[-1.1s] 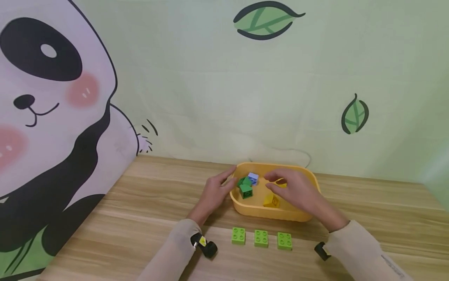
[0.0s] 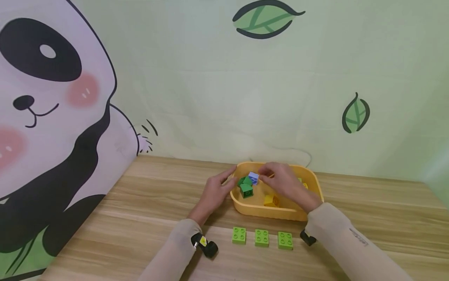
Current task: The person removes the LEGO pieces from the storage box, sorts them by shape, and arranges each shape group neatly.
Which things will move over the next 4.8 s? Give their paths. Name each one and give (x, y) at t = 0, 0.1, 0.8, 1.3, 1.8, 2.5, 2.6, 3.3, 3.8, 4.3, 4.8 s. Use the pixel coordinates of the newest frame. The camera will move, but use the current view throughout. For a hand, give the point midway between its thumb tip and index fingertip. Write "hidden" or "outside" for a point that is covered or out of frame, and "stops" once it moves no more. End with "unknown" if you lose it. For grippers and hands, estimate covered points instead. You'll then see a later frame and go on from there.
light blue flat LEGO brick: (254, 179) (254, 179) (253, 178) (259, 182) (258, 183) (258, 184) (259, 184) (266, 180) (270, 182) (281, 189) (290, 195)
right hand: (254, 172) (253, 172) (251, 178) (254, 177) (251, 178) (252, 178) (252, 178) (257, 175) (262, 178) (272, 182) (280, 189)

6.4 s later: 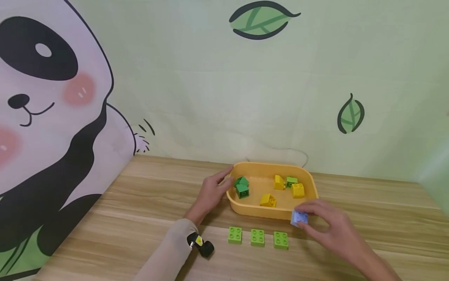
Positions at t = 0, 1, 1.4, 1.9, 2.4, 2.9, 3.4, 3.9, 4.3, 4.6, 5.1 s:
light blue flat LEGO brick: (300, 219) (302, 235) (301, 240) stops
right hand: (288, 212) (287, 227) (287, 232) (288, 234) (288, 235) (287, 235) (290, 231) (289, 221) (284, 205) (276, 196) (271, 189)

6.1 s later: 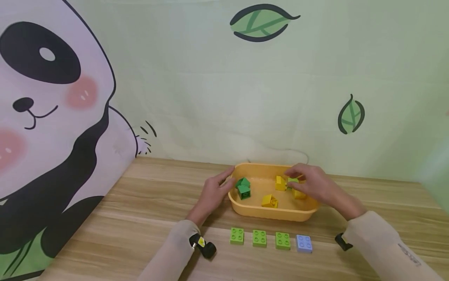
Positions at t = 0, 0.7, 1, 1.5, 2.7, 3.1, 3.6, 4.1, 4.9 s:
lime green flat LEGO brick: (293, 183) (292, 182) (291, 183) (288, 189) (287, 192) (286, 192) (289, 189) (295, 192) (307, 207)
right hand: (279, 177) (282, 176) (280, 179) (279, 179) (276, 187) (276, 186) (278, 185) (284, 189) (295, 204)

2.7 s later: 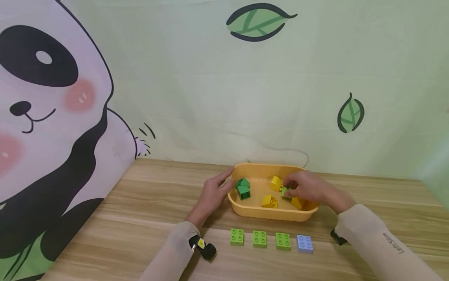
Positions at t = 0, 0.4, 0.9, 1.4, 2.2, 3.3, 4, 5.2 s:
lime green flat LEGO brick: (287, 192) (286, 192) (288, 189) (294, 192) (307, 208) (321, 231) (324, 241) (326, 244)
right hand: (276, 187) (275, 186) (278, 185) (284, 189) (294, 205) (308, 226) (309, 235) (309, 240)

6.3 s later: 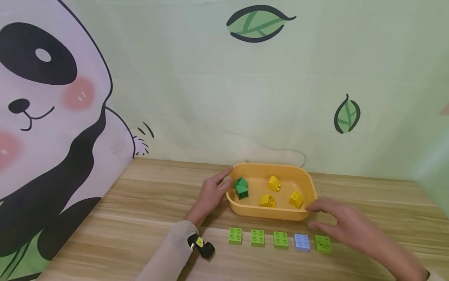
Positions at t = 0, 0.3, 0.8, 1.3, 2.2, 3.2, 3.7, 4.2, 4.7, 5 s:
yellow square LEGO brick: (268, 201) (268, 201) (268, 201) (268, 201) (266, 200) (270, 193) (267, 196) (259, 207) (253, 215) (252, 216)
right hand: (297, 212) (288, 204) (275, 195) (268, 192) (260, 195) (266, 189) (264, 194) (256, 202) (249, 209) (249, 210)

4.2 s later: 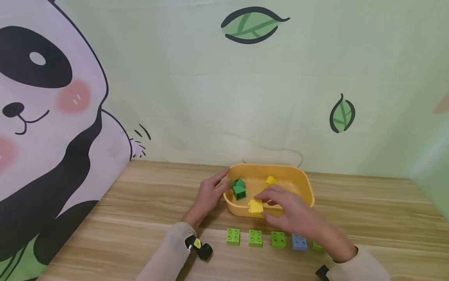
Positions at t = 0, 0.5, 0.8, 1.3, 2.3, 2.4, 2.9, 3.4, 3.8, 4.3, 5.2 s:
yellow square LEGO brick: (256, 207) (250, 215) (249, 217) (246, 224) (233, 255) (233, 260) (233, 268) (233, 268) (233, 264) (233, 264) (233, 258)
right hand: (253, 202) (246, 210) (247, 211) (244, 219) (231, 246) (230, 249) (229, 257) (228, 257) (227, 251) stops

